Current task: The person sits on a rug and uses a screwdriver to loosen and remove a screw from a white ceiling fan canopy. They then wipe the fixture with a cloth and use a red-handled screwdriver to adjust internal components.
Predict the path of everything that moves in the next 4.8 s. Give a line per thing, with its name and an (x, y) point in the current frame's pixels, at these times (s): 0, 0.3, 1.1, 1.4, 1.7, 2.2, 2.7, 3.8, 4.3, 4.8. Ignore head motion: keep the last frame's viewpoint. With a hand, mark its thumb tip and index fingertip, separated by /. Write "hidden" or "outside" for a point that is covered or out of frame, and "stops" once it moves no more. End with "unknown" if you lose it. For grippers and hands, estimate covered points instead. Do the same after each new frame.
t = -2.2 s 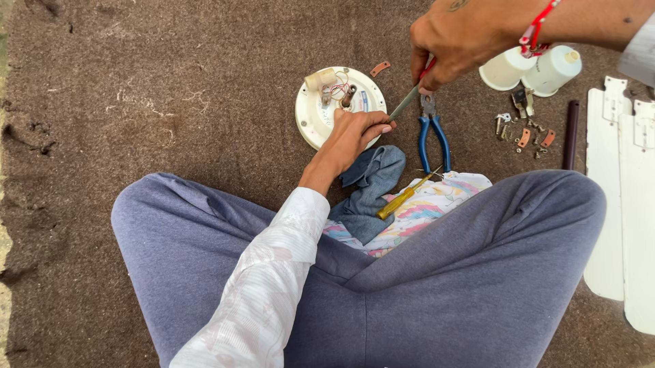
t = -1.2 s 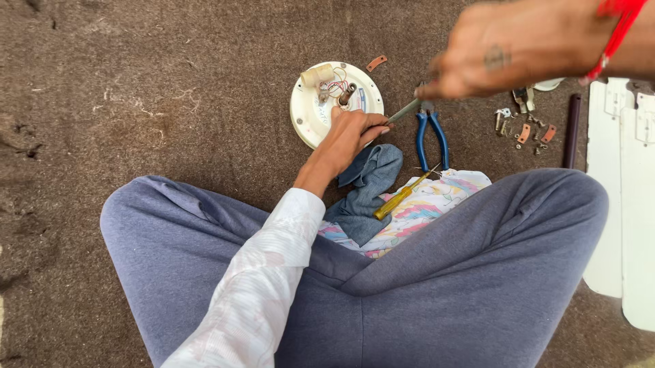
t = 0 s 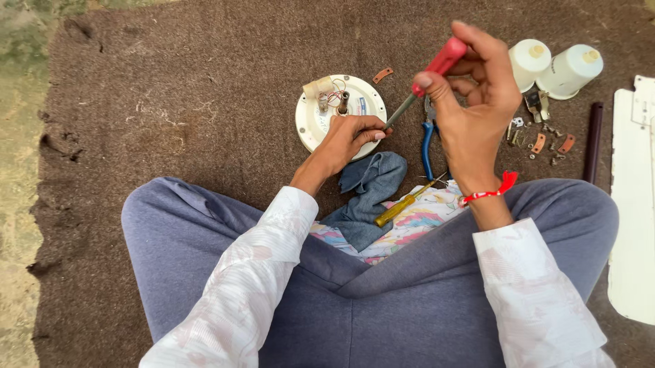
red-handled screwdriver: (425, 82) (422, 89) (470, 83) (464, 85) (461, 88) (470, 89) (467, 91) (428, 68) stops
left hand: (385, 135)/(386, 131) (364, 136)/(383, 127) (375, 137)/(382, 131) (382, 138)/(384, 127) (382, 142)/(387, 128) (367, 163)/(353, 143) (280, 140)/(289, 123) (370, 123)/(378, 109) (381, 117)/(391, 101) (399, 92)/(408, 87)
right hand: (421, 74)/(456, 29) (424, 79)/(446, 41) (494, 59)/(520, 29) (481, 62)/(507, 29) (480, 65)/(504, 34) (492, 66)/(530, 38) (493, 67)/(532, 43) (427, 52)/(460, 28) (425, 51)/(453, 35) (458, 23)/(458, 31)

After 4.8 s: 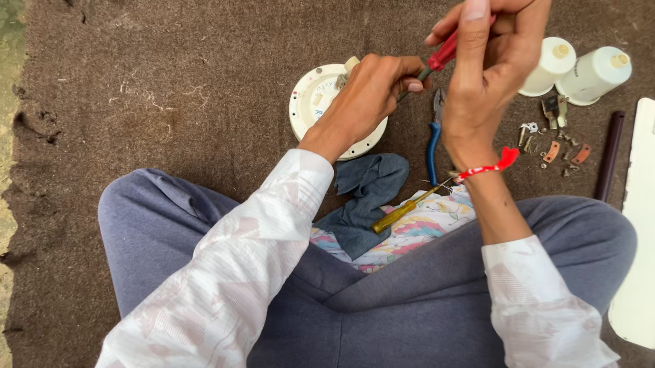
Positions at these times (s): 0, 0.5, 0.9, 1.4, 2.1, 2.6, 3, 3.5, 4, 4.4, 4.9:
red-handled screwdriver: (437, 62) (444, 64) (444, 72) (434, 71) (427, 73) (433, 74) (440, 70) (436, 68) (435, 50) (446, 44) (442, 43)
left hand: (404, 81)/(414, 76) (403, 95)/(423, 77) (423, 98)/(429, 92) (394, 110)/(404, 106) (383, 112)/(400, 104) (386, 116)/(404, 105) (392, 114)/(407, 105) (386, 113)/(405, 105) (380, 109)/(397, 101) (388, 100)/(402, 96) (382, 107)/(397, 98)
right hand: (479, 2)/(478, 12) (492, 14)/(464, 25) (516, 14)/(497, 10) (488, 8)/(472, 22) (471, 15)/(450, 28) (493, 15)/(463, 25) (516, 8)/(479, 31) (507, 14)/(471, 43) outside/(453, 2) outside/(457, 23) outside/(462, 9)

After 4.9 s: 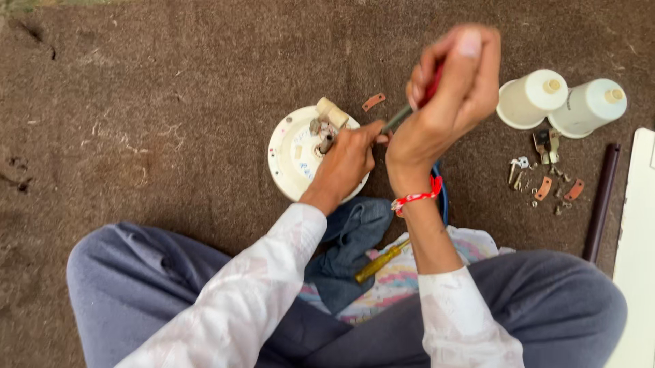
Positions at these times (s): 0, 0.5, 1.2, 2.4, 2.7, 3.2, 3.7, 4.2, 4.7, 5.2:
red-handled screwdriver: (418, 102) (389, 108) (401, 104) (430, 122) (427, 116) (421, 125) (409, 111) hidden hidden hidden
left hand: (367, 143)/(382, 134) (366, 152)/(377, 142) (365, 147)/(371, 144) (371, 144)/(386, 146) (362, 149)/(387, 138) (365, 149)/(384, 137) (362, 155)/(376, 140) (493, 73)/(486, 40) (492, 120)/(471, 109) (477, 101)/(468, 86)
right hand: (475, 44)/(438, 65) (467, 33)/(422, 68) (482, 35)/(448, 88) (482, 73)/(436, 82) (448, 78)/(430, 86) (466, 56)/(427, 80) (473, 63)/(431, 90) (460, 77)/(432, 90) (448, 119)/(445, 112) (441, 113)/(437, 114)

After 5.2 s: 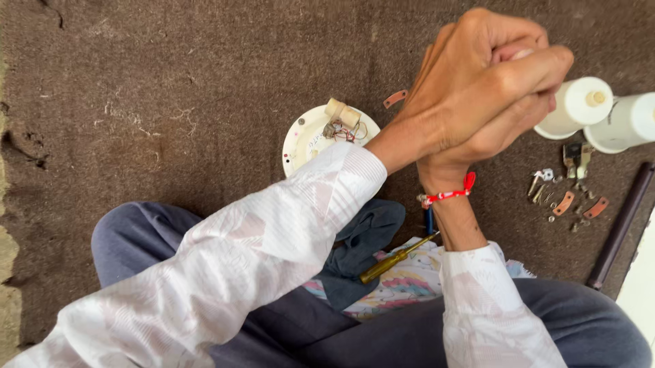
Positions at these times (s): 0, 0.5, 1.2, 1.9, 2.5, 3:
red-handled screwdriver: hidden hidden hidden (450, 141) (442, 114) (455, 97)
round white ceiling fan motor housing: (333, 154) (333, 154) (333, 154) (355, 186) (342, 169) (344, 161)
left hand: (549, 110)/(541, 90) (548, 117)/(533, 97) (546, 92)/(516, 99) (385, 167)/(305, 132) (366, 152)/(306, 131) (366, 150)/(306, 125)
right hand: (486, 106)/(479, 104) (483, 101)/(474, 106) (470, 91)/(458, 108) (528, 63)/(482, 100) (528, 46)/(477, 79) (560, 39)/(498, 70)

